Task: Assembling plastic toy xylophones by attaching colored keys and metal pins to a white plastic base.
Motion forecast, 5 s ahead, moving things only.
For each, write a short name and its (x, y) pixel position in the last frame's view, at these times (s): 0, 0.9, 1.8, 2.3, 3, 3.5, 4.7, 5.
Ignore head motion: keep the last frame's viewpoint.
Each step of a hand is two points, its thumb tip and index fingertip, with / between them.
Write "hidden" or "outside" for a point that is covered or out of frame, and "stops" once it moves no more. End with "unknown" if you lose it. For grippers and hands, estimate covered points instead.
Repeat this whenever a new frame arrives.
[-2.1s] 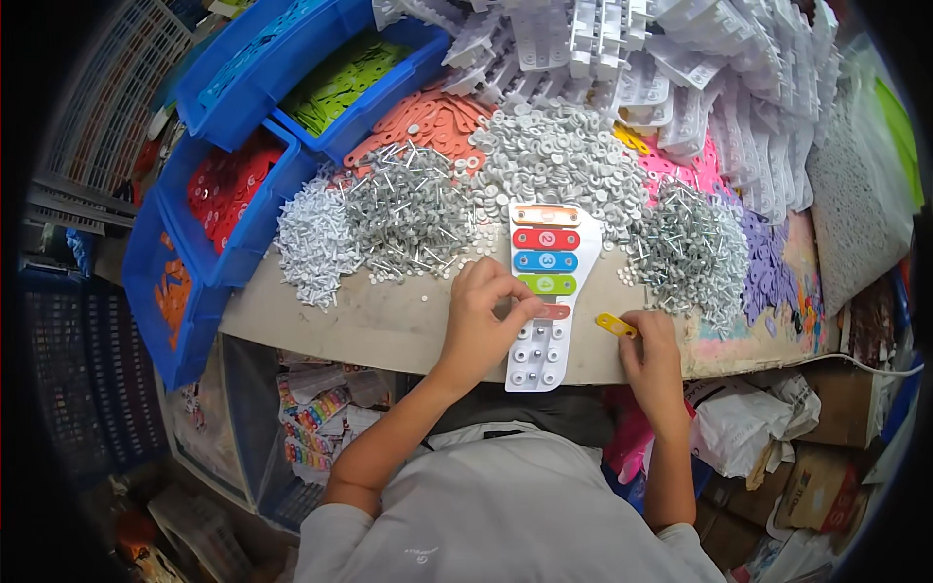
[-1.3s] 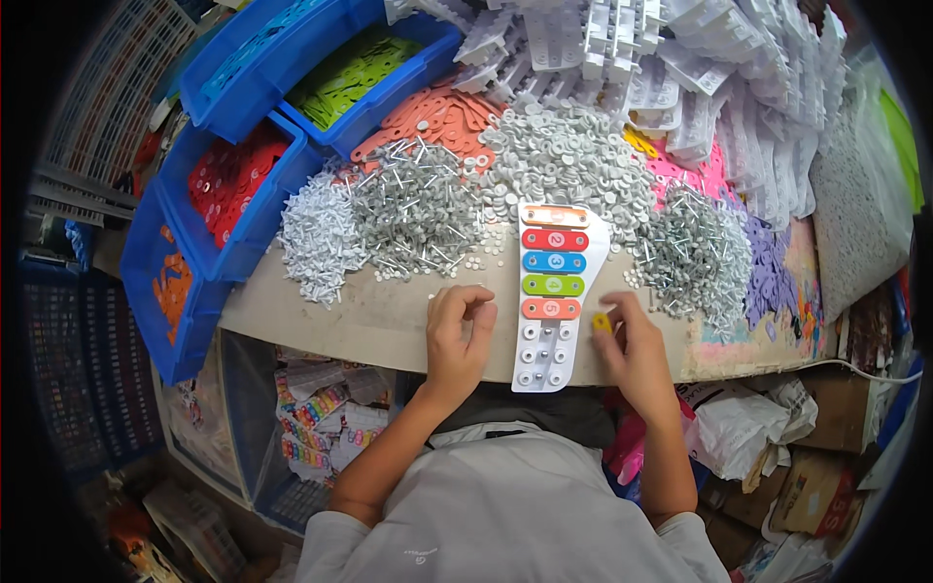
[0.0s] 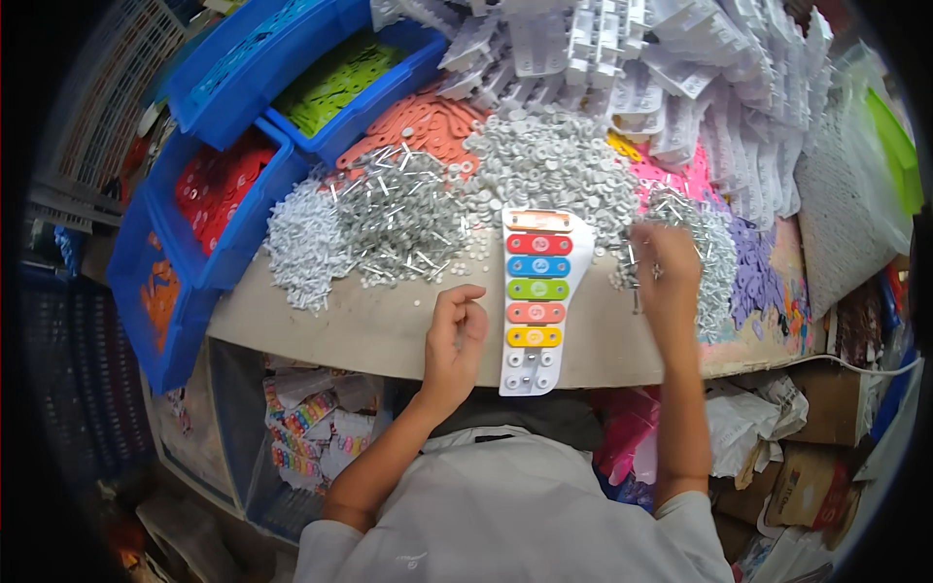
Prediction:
pink xylophone key: hidden (626, 244) (534, 361) stops
left hand: (492, 320)/(482, 296) (472, 314)/(476, 303) (515, 356)/(491, 353) (499, 352)/(483, 346) (486, 339)/(481, 329) (492, 359)/(483, 332) (346, 301)/(341, 306) (326, 297)/(317, 304)
right hand: (633, 245)/(634, 234) (638, 252)/(627, 242) (552, 356)/(558, 351) (557, 350)/(572, 351) (753, 333)/(758, 331) (556, 383)/(569, 381) (568, 357)/(572, 363) (597, 343)/(597, 348)

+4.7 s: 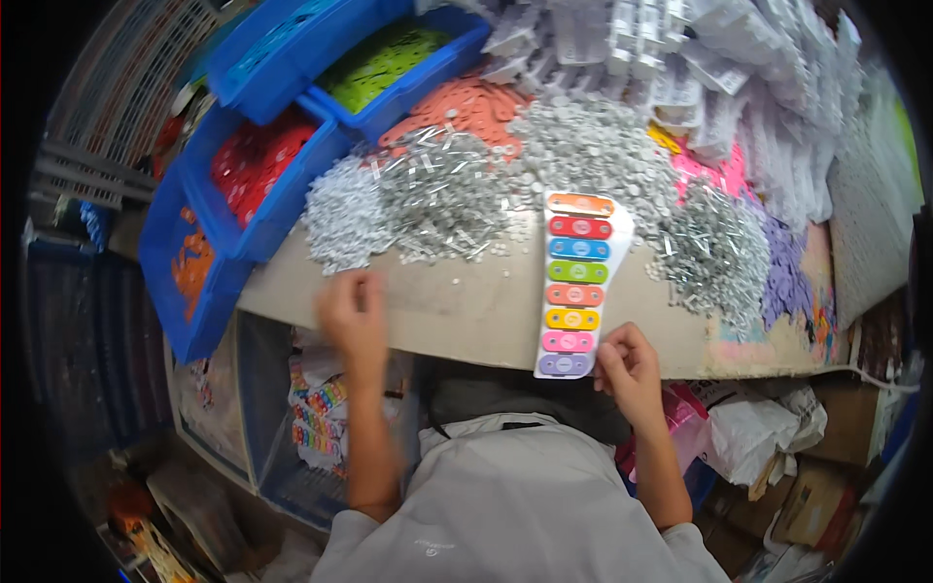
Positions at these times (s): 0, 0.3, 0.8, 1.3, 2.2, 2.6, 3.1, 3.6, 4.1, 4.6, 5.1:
white plastic pin: hidden hidden (384, 279) (510, 261) (555, 204) hidden hidden hidden hidden hidden hidden
white plastic pin: hidden hidden hidden (709, 276) (599, 204) stops
white plastic pin: hidden hidden hidden hidden hidden hidden hidden hidden hidden (384, 228) (556, 220)
left hand: (378, 279)/(373, 284) (358, 276)/(349, 282) (377, 287)/(377, 284) (498, 264)/(499, 252) (556, 197)/(541, 192) (569, 203)/(545, 208) (564, 206)/(548, 214) (491, 253)/(485, 247) (390, 248)/(384, 248) (389, 235)/(384, 233) (550, 213)/(553, 216)
right hand: (600, 344)/(602, 351) (628, 332)/(628, 337) (716, 310)/(718, 312) (710, 277)/(711, 278) (609, 200)/(617, 197) (602, 207)/(620, 213) (600, 207)/(622, 214) (768, 254)/(771, 250) (759, 274)/(762, 267) (767, 267)/(768, 251) (610, 228)/(617, 227)

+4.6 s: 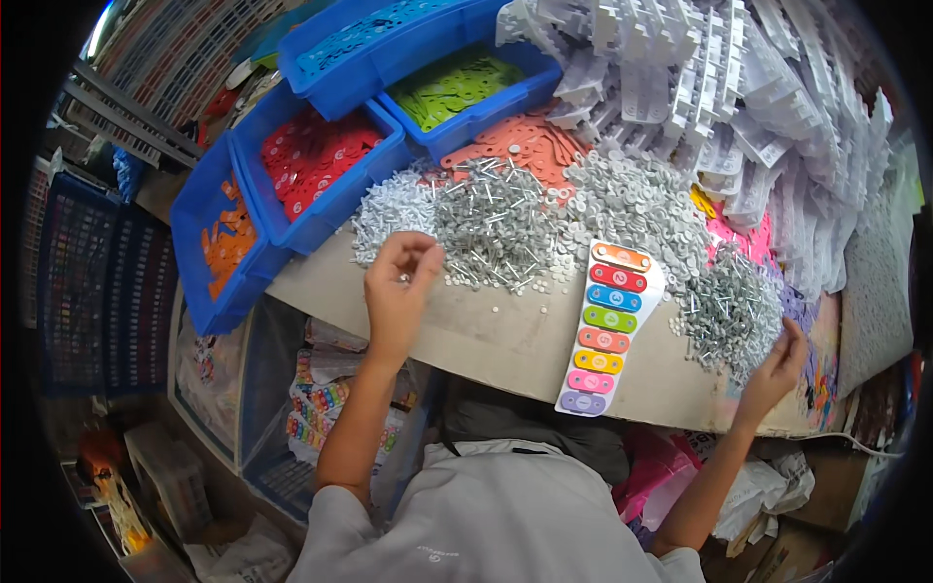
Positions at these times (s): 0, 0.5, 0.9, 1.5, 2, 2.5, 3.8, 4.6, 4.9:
white plastic pin: (436, 246) (599, 265) (596, 259) hidden hidden hidden (595, 271) stops
left hand: (440, 254)/(436, 251) (593, 259)/(594, 262) (598, 264)/(589, 259) (608, 268)/(583, 264) (610, 270)/(582, 268) (615, 270)/(594, 266) (428, 242)/(425, 240) (373, 200)/(369, 195) (426, 258)/(425, 252)
right hand: (780, 333)/(782, 319) (644, 280)/(650, 280) (644, 279)/(651, 281) (642, 277)/(653, 283) (642, 279)/(659, 270) (640, 280)/(658, 265) (650, 344)/(651, 354) (755, 350)/(762, 346) (766, 352)/(774, 346)

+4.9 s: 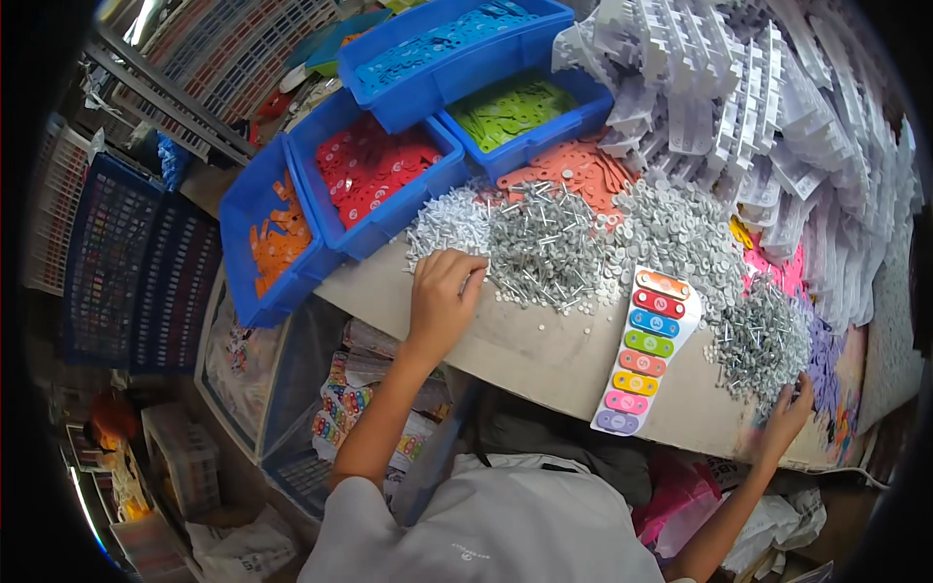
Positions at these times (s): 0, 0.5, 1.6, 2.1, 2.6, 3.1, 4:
white plastic pin: hidden hidden (543, 300) (639, 315) hidden hidden (637, 317)
left hand: (482, 272)/(481, 266) (469, 268)/(468, 262) (532, 300)/(528, 295) (634, 315)/(635, 316) (643, 317)/(621, 302) (645, 320)/(629, 298) (485, 279)/(484, 271)
right hand: (793, 385)/(801, 380) (804, 382)/(802, 386) (677, 331)/(684, 330) (673, 329)/(684, 340) (673, 328)/(686, 323) (672, 327)/(672, 321) (772, 381)/(775, 382)

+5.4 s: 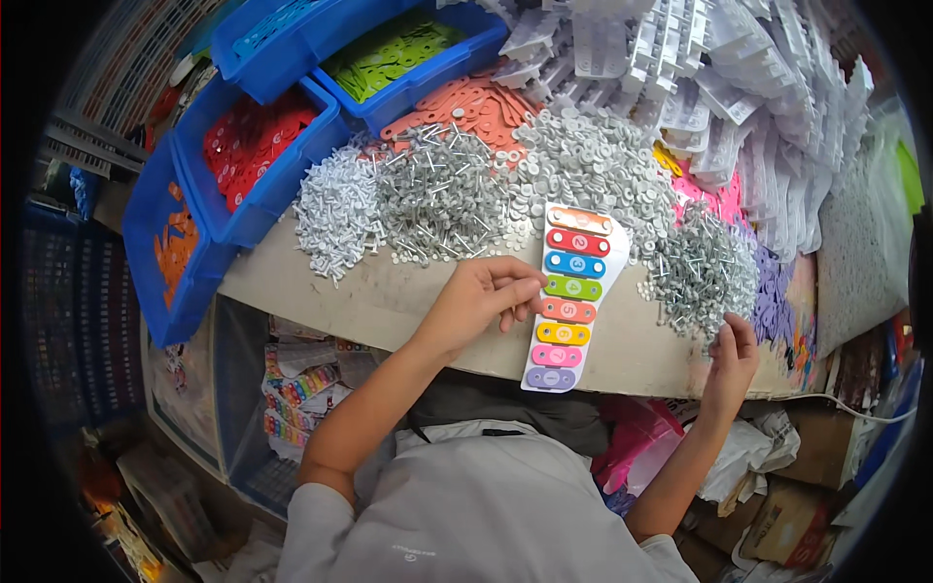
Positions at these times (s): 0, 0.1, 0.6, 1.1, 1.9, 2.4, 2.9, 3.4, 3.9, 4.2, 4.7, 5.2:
white plastic pin: (720, 324) (698, 315) (599, 294) stops
white plastic pin: hidden hidden hidden hidden hidden hidden hidden (523, 304) (550, 305) stops
white plastic pin: hidden hidden hidden hidden hidden hidden hidden (674, 320) (591, 314) stops
left hand: (533, 282)/(544, 281) (540, 279)/(550, 278) (557, 281)/(561, 281) (563, 280)/(544, 269) (570, 281)/(549, 266) (387, 252)/(381, 252) (376, 252)/(369, 250) (514, 311)/(517, 303) (545, 308)/(549, 305) (557, 312)/(531, 277) (577, 312)/(570, 268) (461, 262)/(456, 245)
right hand: (725, 325)/(729, 313) (701, 319)/(701, 306) (607, 293)/(615, 276) (604, 286)/(607, 298) (601, 280)/(595, 282) (722, 330)/(727, 325) (722, 325)/(725, 324) (685, 325)/(685, 317) (598, 313)/(599, 316) (591, 311)/(597, 321) (590, 308)/(590, 330) (687, 323)/(685, 325)

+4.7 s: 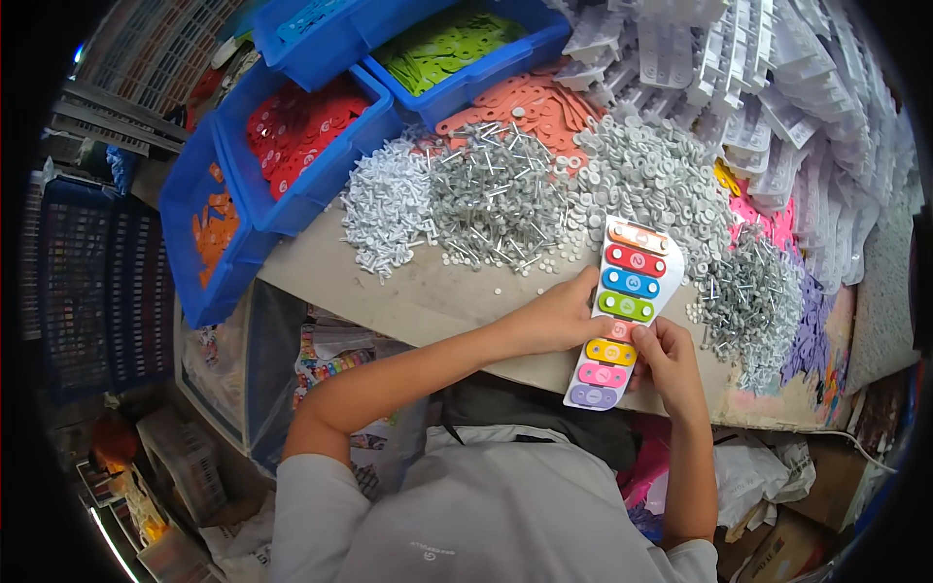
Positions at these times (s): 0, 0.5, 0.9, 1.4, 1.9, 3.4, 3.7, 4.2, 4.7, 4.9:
white plastic pin: hidden hidden hidden hidden hidden hidden hidden hidden (468, 270) (540, 343)
left hand: (625, 330)/(622, 282) (514, 268)/(510, 250) (430, 236)/(427, 230) (471, 278)/(471, 260) (586, 353)/(590, 349) (612, 351)/(605, 320) (610, 349)/(602, 320) (437, 255)/(435, 241) (456, 280)/(462, 270) (528, 346)/(540, 338)
right hand: (637, 326)/(634, 348) (729, 350)/(726, 352) (756, 363)/(759, 359) (762, 361)/(761, 366) (652, 355)/(649, 361) (628, 349)/(628, 338) (627, 347)/(630, 337) (765, 367)/(772, 359) stops

